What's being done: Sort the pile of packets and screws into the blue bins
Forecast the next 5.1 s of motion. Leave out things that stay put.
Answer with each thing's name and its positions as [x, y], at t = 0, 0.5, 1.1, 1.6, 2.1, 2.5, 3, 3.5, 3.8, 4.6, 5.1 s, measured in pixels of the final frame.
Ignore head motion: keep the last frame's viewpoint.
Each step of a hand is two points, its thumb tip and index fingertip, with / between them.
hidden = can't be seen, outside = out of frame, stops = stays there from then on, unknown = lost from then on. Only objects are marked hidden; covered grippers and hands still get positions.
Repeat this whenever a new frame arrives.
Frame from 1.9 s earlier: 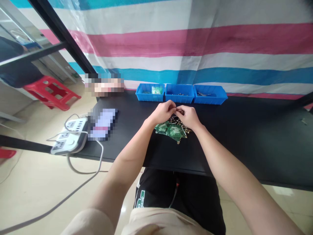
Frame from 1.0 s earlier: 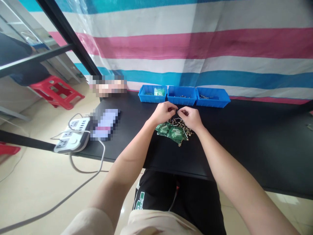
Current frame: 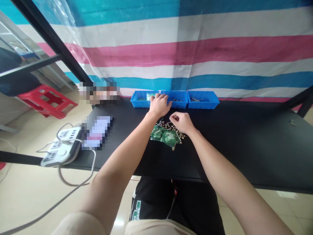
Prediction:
long silver screw: hidden hidden hidden hidden hidden [170, 114] [188, 99] [195, 98] hidden hidden hidden
left hand: [171, 102]/[170, 97] [164, 111]/[166, 109] [162, 122]/[162, 122] [162, 123]/[160, 123] [165, 120]/[163, 122] [167, 110]/[168, 111] [169, 113]/[171, 111] [168, 114]/[170, 113] [164, 115]/[166, 115] [167, 119]/[169, 118] [171, 115]/[172, 117]
right hand: [171, 118]/[169, 120] [171, 118]/[169, 120] [171, 119]/[170, 120] [171, 119]/[169, 121] [171, 117]/[168, 109] [172, 115]/[170, 116] [186, 102]/[185, 104] [198, 98]/[195, 108] [179, 109]/[180, 114] [171, 124]/[170, 125] [172, 117]/[171, 120]

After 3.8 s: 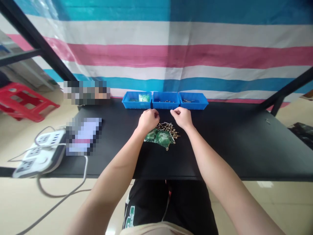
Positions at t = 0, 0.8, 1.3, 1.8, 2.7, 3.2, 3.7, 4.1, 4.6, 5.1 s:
long silver screw: hidden hidden [166, 116] [167, 113] [172, 104] [187, 99] hidden hidden hidden hidden
small metal screw: hidden hidden hidden hidden hidden hidden hidden hidden [164, 121] [165, 113]
left hand: [157, 116]/[159, 115] [160, 120]/[162, 119] [164, 116]/[165, 118] [167, 117]/[168, 117] [165, 110]/[162, 105] [167, 114]/[165, 112] [165, 116]/[164, 114] [159, 117]/[163, 117] [160, 119]/[164, 120] [161, 115]/[167, 114]
right hand: [172, 110]/[173, 115] [164, 125]/[163, 126] [164, 118]/[164, 121] [167, 110]/[169, 120] [171, 106]/[172, 112] [188, 100]/[186, 109] [184, 99]/[181, 110] [162, 123]/[162, 122] [162, 123]/[163, 125] [164, 114]/[167, 115]

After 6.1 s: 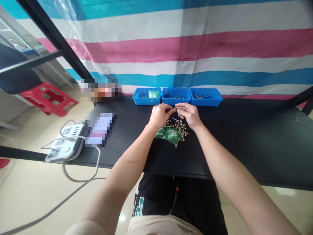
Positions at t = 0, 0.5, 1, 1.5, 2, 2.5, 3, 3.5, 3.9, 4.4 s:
small metal screw: hidden hidden hidden hidden hidden hidden [172, 115] [178, 109] [179, 110] [172, 105]
left hand: [175, 110]/[173, 111] [173, 109]/[171, 107] [171, 109]/[170, 105] [172, 112]/[171, 110] [169, 113]/[170, 113] [170, 114]/[171, 114] [170, 112]/[172, 112] [178, 116]/[179, 110] [179, 112]/[179, 111] [174, 108]/[171, 108]
right hand: [176, 111]/[174, 107] [175, 114]/[171, 106] [176, 110]/[181, 95] [175, 111]/[179, 97] [173, 119]/[173, 117] [173, 118]/[173, 121] [172, 117]/[172, 119] [176, 105]/[180, 107] [179, 103]/[180, 107] [181, 103]/[171, 105]

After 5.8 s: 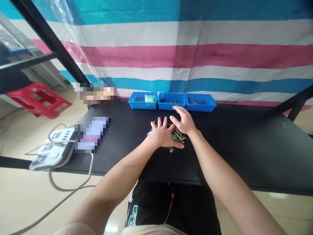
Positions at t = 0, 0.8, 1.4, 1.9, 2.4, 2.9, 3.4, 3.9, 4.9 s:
green plastic packet: hidden hidden hidden hidden [170, 125] [169, 124] [167, 116] [169, 110] [142, 97]
green plastic packet: [171, 140] [169, 132] hidden hidden [166, 134] stops
pile of loose screws: [178, 133] [180, 129] [177, 130] [178, 127] stops
left hand: [184, 148]/[175, 121] [175, 147]/[170, 116] [184, 146]/[180, 121] [179, 130]/[177, 119] [164, 125]/[160, 120] [169, 132]/[169, 124] [163, 115]/[164, 118] [170, 114]/[168, 109] [141, 94]/[139, 91]
right hand: [171, 116]/[170, 107] [180, 108]/[170, 110] [180, 107]/[173, 112] [197, 103]/[183, 108] [175, 111]/[171, 111] [174, 111]/[171, 116] [181, 108]/[173, 109] [173, 109]/[173, 113] [173, 113]/[172, 115]

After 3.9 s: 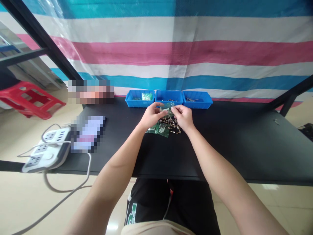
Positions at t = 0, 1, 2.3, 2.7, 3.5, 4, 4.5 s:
green plastic packet: [167, 108] [139, 95] [138, 96] [136, 98] stops
green plastic packet: [164, 131] [164, 131] [164, 131] [164, 131] [164, 131] [163, 129] [163, 122]
left hand: [167, 111]/[165, 107] [138, 92]/[136, 89] [145, 97]/[146, 94] [161, 113]/[164, 112] [158, 113]/[163, 113] stops
right hand: [170, 107]/[171, 111] [170, 111]/[169, 113] [166, 117]/[165, 112] [163, 122]/[163, 116] [161, 131]/[160, 123] [161, 139]/[159, 126] [164, 123]/[163, 127]

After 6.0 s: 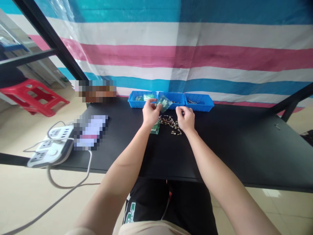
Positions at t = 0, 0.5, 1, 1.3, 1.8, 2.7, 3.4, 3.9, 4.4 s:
green plastic packet: [164, 102] [132, 92] [138, 97] stops
green plastic packet: [150, 123] [150, 123] [150, 123] [150, 123] [150, 123] hidden [155, 121] [159, 120] [165, 110]
left hand: [159, 104]/[156, 101] [132, 94]/[129, 90] [139, 97]/[139, 95] [145, 95]/[143, 100] [153, 107]/[152, 105] [159, 116]/[157, 116] [160, 126]/[153, 123] [166, 120]/[157, 118] [163, 105]/[159, 115]
right hand: [176, 107]/[175, 111] [170, 111]/[171, 112] [168, 114]/[169, 113] [167, 115]/[168, 114] [169, 117]/[166, 114] [163, 120]/[162, 116] [164, 117]/[163, 115] [163, 124]/[158, 113] [167, 113]/[164, 114]

